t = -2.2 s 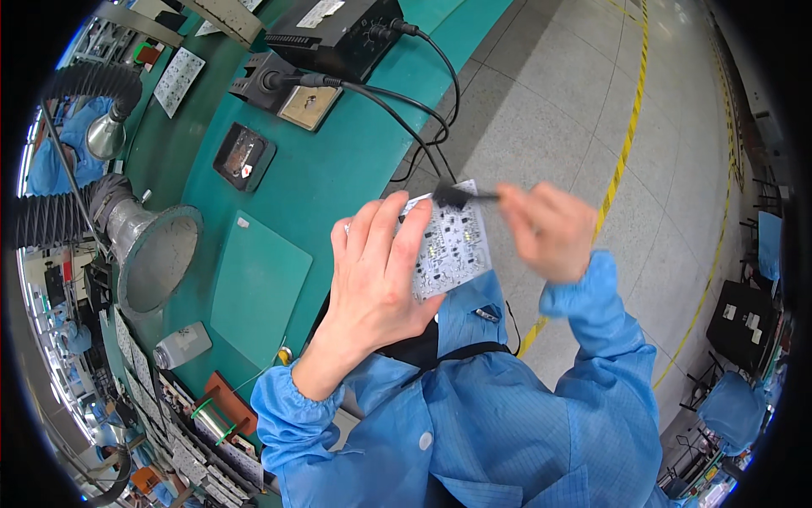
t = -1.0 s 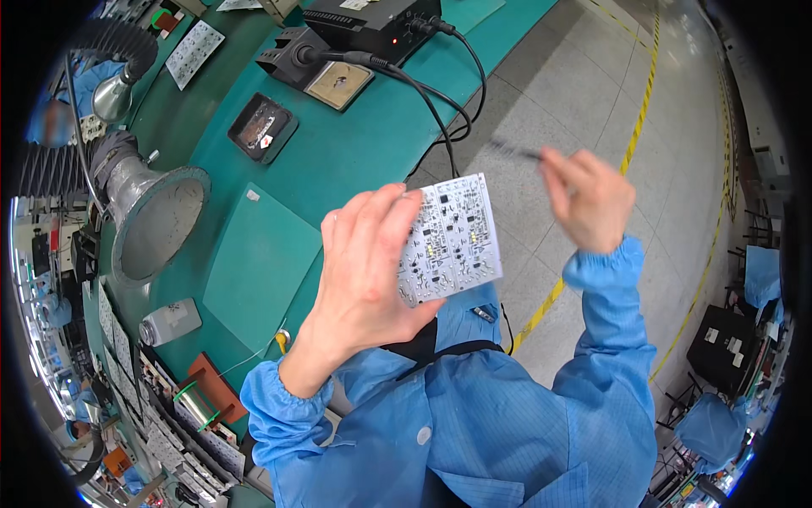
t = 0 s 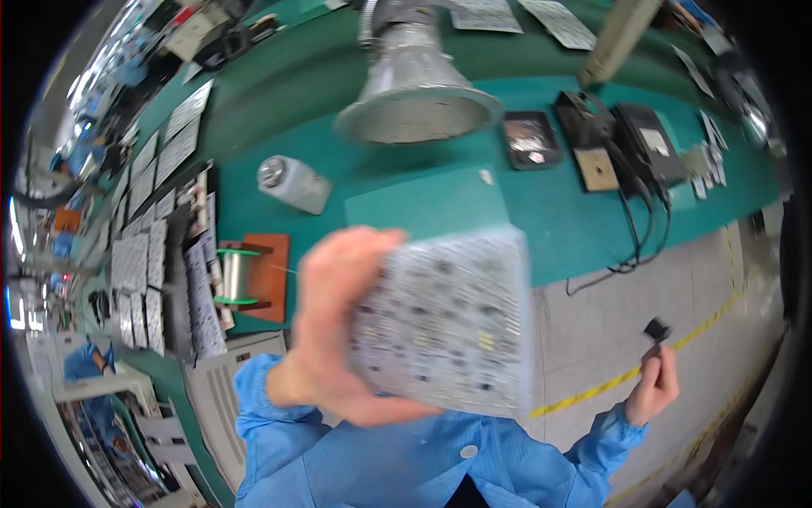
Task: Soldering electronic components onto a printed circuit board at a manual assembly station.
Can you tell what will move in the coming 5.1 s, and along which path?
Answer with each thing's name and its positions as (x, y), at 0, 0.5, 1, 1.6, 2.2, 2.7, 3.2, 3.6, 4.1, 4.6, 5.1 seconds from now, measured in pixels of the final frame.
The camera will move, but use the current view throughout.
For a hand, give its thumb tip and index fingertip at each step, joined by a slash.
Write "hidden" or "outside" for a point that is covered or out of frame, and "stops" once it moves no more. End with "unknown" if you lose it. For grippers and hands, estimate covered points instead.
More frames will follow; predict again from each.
white circuit board panel: (441, 324) (221, 105) (259, 88) (251, 100) (233, 115) stops
black cleaning brush: (656, 348) (528, 266) (560, 252) (696, 257) (688, 191) hidden hidden hidden hidden hidden hidden
left hand: (433, 394)/(372, 245) (239, 108)/(196, 109) (263, 88)/(230, 90) (256, 115)/(224, 114) (152, 162)/(157, 163) (493, 365)/(491, 281) (227, 176)/(218, 145) (242, 152)/(245, 128) (280, 136)/(256, 125) stops
right hand: (650, 355)/(650, 344) (539, 291)/(536, 266) (559, 282)/(562, 260) (681, 281)/(687, 269) (689, 202)/(690, 194) (487, 275)/(478, 235) (526, 247)/(511, 242) (537, 248)/(542, 221) (527, 246)/(543, 222) stops

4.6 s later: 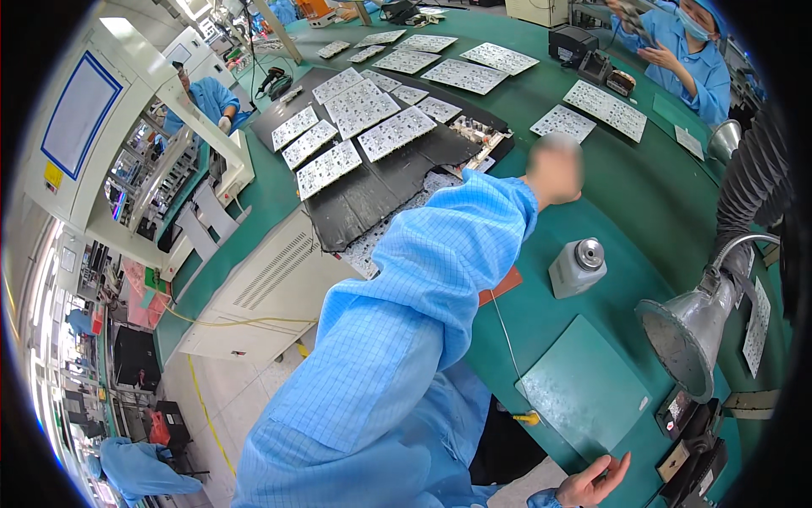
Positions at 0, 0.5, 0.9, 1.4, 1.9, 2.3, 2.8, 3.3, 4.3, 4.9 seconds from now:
white circuit board panel: (396, 132) (396, 132) (396, 132) (396, 132) (396, 132) (401, 133) (408, 135) (418, 115) (589, 395) (597, 394)
solder wire strand: (506, 343) (506, 343) (506, 343) (506, 343) (506, 343) (506, 343) (506, 343) (506, 343) (491, 336) (500, 347)
left hand: (568, 185)/(567, 151) (567, 185)/(564, 151) (570, 179)/(569, 142) (588, 177)/(573, 142) (588, 187)/(573, 152) (561, 113)/(537, 90) (416, 165)/(401, 128) (418, 161)/(403, 99) (519, 422)/(536, 415) (529, 425)/(528, 418)
right hand: (606, 458)/(626, 455) (605, 458)/(625, 454) (606, 458)/(626, 454) (605, 457)/(623, 454) (606, 457)/(624, 454) (605, 464)/(626, 458) (605, 463)/(627, 455) (599, 465)/(622, 457) (590, 459)/(620, 450) (571, 441)/(592, 431)

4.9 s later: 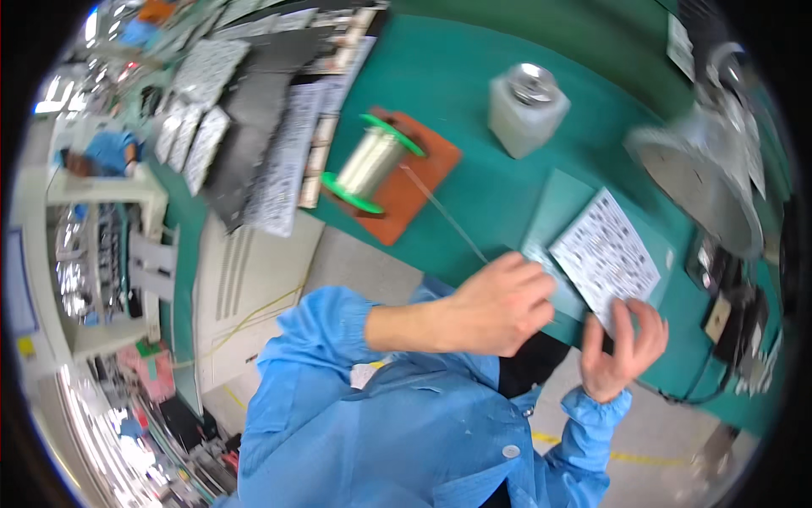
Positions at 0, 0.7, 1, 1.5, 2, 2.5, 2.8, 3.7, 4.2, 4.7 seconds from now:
white circuit board panel: (605, 258) (586, 267) (593, 261) (592, 256) (611, 262) (589, 261) (589, 261) (589, 261) (594, 267) (593, 276)
solder wire strand: (467, 239) (432, 254) (433, 239) (521, 178) (428, 206) (431, 244) (441, 246) (436, 236) (439, 242) (440, 243)
black soldering iron: (740, 311) (740, 311) (740, 311) (740, 311) (740, 311) (740, 311) (740, 311) (655, 318) (648, 309) (644, 318)
left hand: (538, 322)/(532, 314) (528, 300)/(526, 297) (536, 276)/(530, 275) (539, 186)/(529, 185) (544, 232)/(540, 227) (529, 295)/(531, 292) (535, 306)/(536, 296) (531, 278)/(534, 272) (532, 288)/(534, 283) (532, 294)/(538, 287)
right hand: (595, 321)/(615, 303) (603, 317)/(634, 296) (613, 342)/(634, 322) (623, 321)/(645, 307) (623, 314)/(654, 300) (679, 334)/(695, 314) (741, 344)/(738, 322) (631, 349)/(659, 326) (606, 335)/(644, 314) (598, 348)/(640, 328)

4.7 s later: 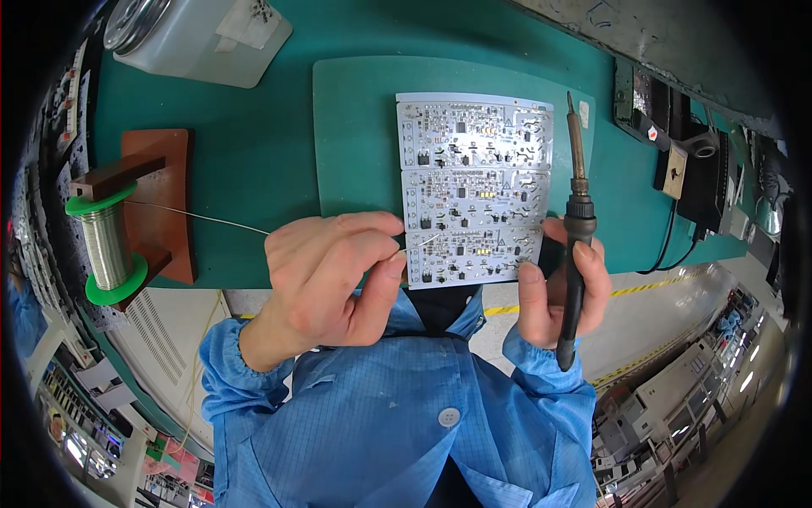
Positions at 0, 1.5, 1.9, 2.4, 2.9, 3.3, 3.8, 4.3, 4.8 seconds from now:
white circuit board panel: (476, 190) (470, 190) (470, 190) (467, 188) (465, 193) (467, 194) (474, 205) (484, 211) (488, 211)
solder wire strand: (259, 230) (250, 230) (241, 228) (311, 61) (292, 58) (280, 62) (275, 87) (299, 95) (216, 189)
black soldering iron: (580, 222) (593, 208) (595, 214) (575, 235) (570, 253) (569, 254) (565, 258) (569, 259) (572, 263)
left hand: (389, 251)/(389, 247) (369, 236)/(373, 236) (358, 231)/(362, 222) (358, 143)/(364, 91) (375, 160)/(371, 96) (376, 167)/(359, 100) (383, 183)/(358, 114) (389, 191)/(371, 122) (392, 155)/(403, 94)
right hand: (524, 270)/(578, 241) (542, 254)/(591, 220) (546, 244)/(592, 221) (513, 273)/(570, 254) (503, 280)/(568, 276) (501, 278)/(573, 279) (500, 278)/(569, 283) (504, 276)/(571, 282) (513, 294)/(570, 286)

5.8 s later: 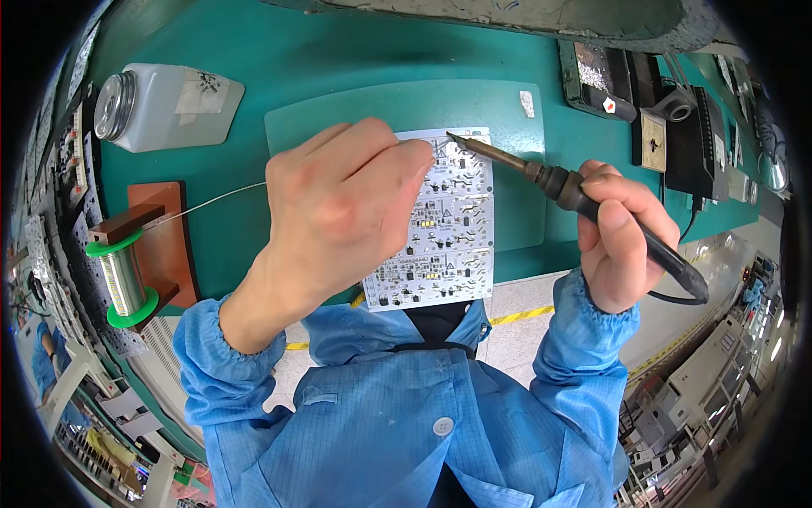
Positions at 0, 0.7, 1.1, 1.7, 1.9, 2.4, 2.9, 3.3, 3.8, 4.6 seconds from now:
white circuit board panel: (429, 218) (429, 218) (441, 198) (451, 183) (442, 197) hidden outside (115, 16) stops
white circuit board panel: hidden hidden hidden hidden hidden hidden hidden (62, 352) (74, 334) (411, 268)
black soldering iron: (574, 196) (656, 188) (624, 182) (623, 181) (618, 186) (627, 169) (623, 162) (634, 178) (637, 169) (625, 188)
left hand: (405, 168)/(420, 160) (343, 186)/(332, 122) (486, 287)/(453, 179) (453, 275)/(444, 211) (445, 293)/(442, 236) unknown
right hand: (608, 207)/(586, 181) (639, 224)/(653, 178) (612, 201)/(629, 161) (608, 195)/(629, 159) (605, 196)/(625, 160) (615, 201)/(631, 163) (612, 195)/(627, 158) (630, 193)/(641, 157) (633, 187)/(644, 154) (624, 215)/(632, 168)

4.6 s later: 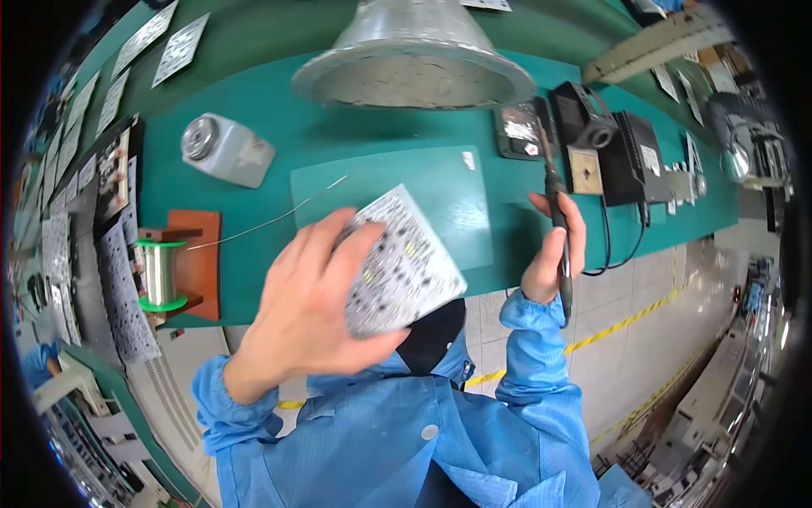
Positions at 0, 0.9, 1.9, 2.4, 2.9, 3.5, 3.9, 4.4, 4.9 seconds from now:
white circuit board panel: (393, 264) (390, 227) (413, 222) (412, 222) (414, 225) (411, 231) stops
solder wire strand: (273, 220) (273, 220) (250, 276) (277, 283) (283, 283) (296, 269) (308, 266) (310, 263) (294, 256)
black soldering iron: (557, 210) (455, 272) (502, 231) (507, 237) (510, 253) (526, 267) (523, 278) (521, 274) (530, 269)
left hand: (384, 325)/(375, 227) (465, 330)/(470, 325) (331, 264)/(330, 263) (366, 273)/(359, 267) (373, 285)/(362, 279) (397, 269)/(400, 260) (412, 267)/(414, 258) (414, 265)/(419, 260) (395, 244)/(396, 236)
right hand: (557, 229)/(563, 194) (485, 370)/(477, 284) (480, 281)/(493, 245) (470, 282)/(505, 240) (461, 293)/(507, 260) (547, 306)/(545, 265) (528, 287)/(535, 273) (528, 284)/(531, 269) (538, 278)/(540, 263)

